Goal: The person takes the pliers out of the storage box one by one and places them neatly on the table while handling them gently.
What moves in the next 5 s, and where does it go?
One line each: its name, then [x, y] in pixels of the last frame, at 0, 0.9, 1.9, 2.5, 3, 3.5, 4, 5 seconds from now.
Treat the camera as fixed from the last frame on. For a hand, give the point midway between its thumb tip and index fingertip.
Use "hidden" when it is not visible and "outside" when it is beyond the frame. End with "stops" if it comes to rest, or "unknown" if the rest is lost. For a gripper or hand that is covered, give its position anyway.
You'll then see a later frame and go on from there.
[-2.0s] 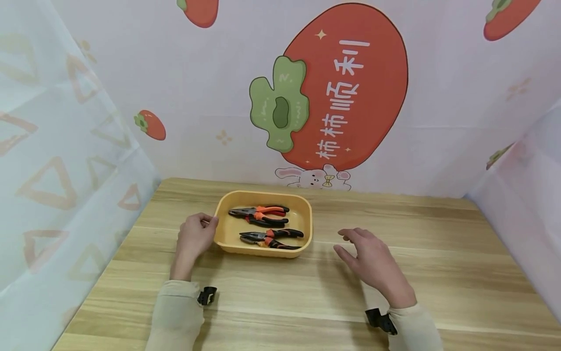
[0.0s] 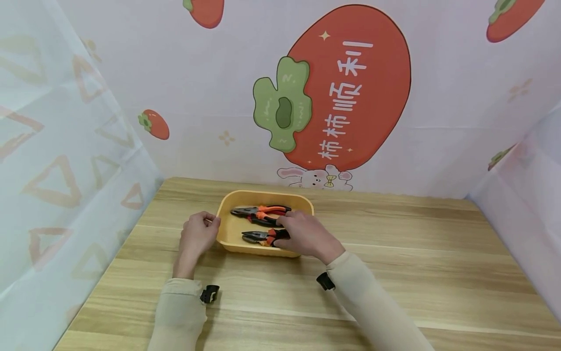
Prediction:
needle-nose pliers with black and red-orange handles: [273, 236] [273, 237] [273, 237] [272, 225] [278, 214] [292, 214] [310, 215] [334, 223]
right hand: [271, 239] [269, 242] [272, 245] [270, 232] [277, 221] [291, 221] [308, 223] [331, 231]

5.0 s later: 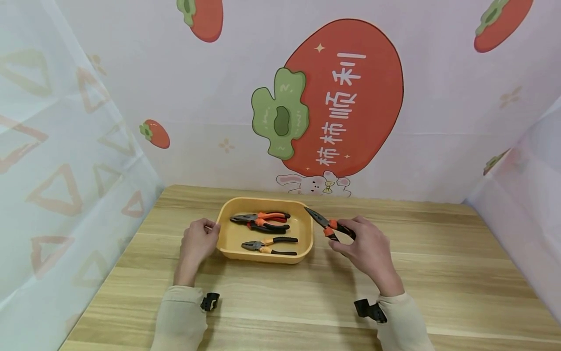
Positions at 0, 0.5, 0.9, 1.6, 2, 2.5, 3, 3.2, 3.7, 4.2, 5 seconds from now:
needle-nose pliers with black and red-orange handles: [332, 228] [338, 229] [339, 228] [345, 227] [345, 226] [345, 227] [343, 228] [341, 227] [337, 226] stops
right hand: [329, 235] [335, 235] [336, 235] [341, 231] [341, 232] [340, 232] [339, 234] [338, 234] [332, 236] [329, 235] [329, 229]

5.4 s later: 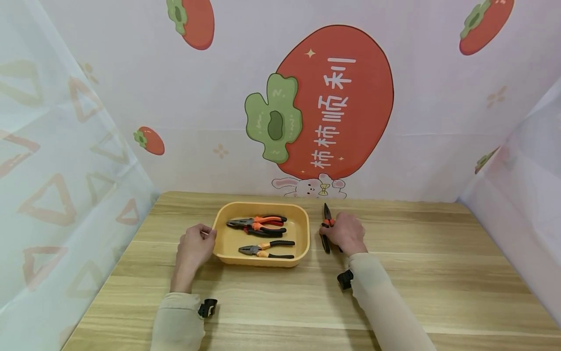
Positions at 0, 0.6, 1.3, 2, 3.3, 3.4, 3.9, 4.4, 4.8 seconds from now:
right hand: [324, 231] [324, 231] [324, 231] [325, 230] [325, 229] [323, 231] [306, 238] [290, 236] [280, 238]

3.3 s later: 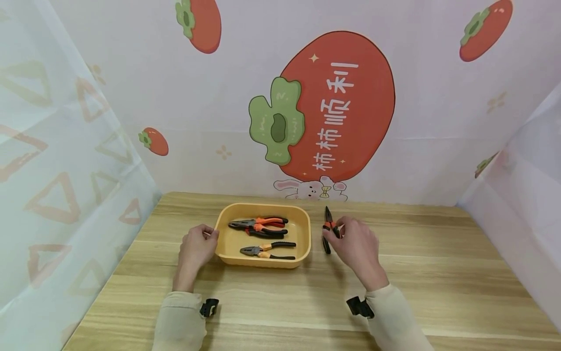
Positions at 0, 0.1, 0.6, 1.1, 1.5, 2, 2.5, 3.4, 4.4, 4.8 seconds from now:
right hand: [326, 230] [324, 232] [308, 239] [292, 237] [282, 239] [273, 247] [269, 249] [269, 253] [275, 253] [274, 251]

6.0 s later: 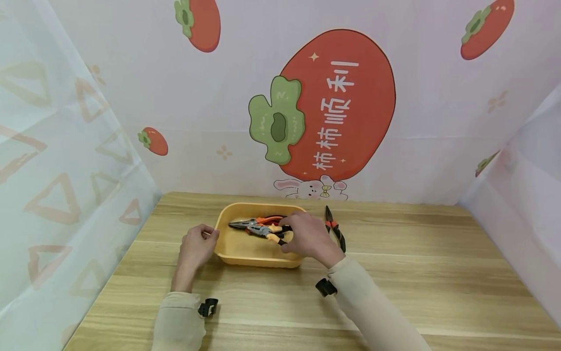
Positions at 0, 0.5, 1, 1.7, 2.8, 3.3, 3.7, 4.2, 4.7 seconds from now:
combination pliers with black and yellow handles: [275, 234] [287, 232] [301, 231] [320, 231] [353, 229] [361, 228] [362, 228] [361, 231] [360, 232]
right hand: [275, 239] [288, 239] [302, 239] [318, 239] [350, 237] [357, 234] [358, 234] [358, 238] [357, 240]

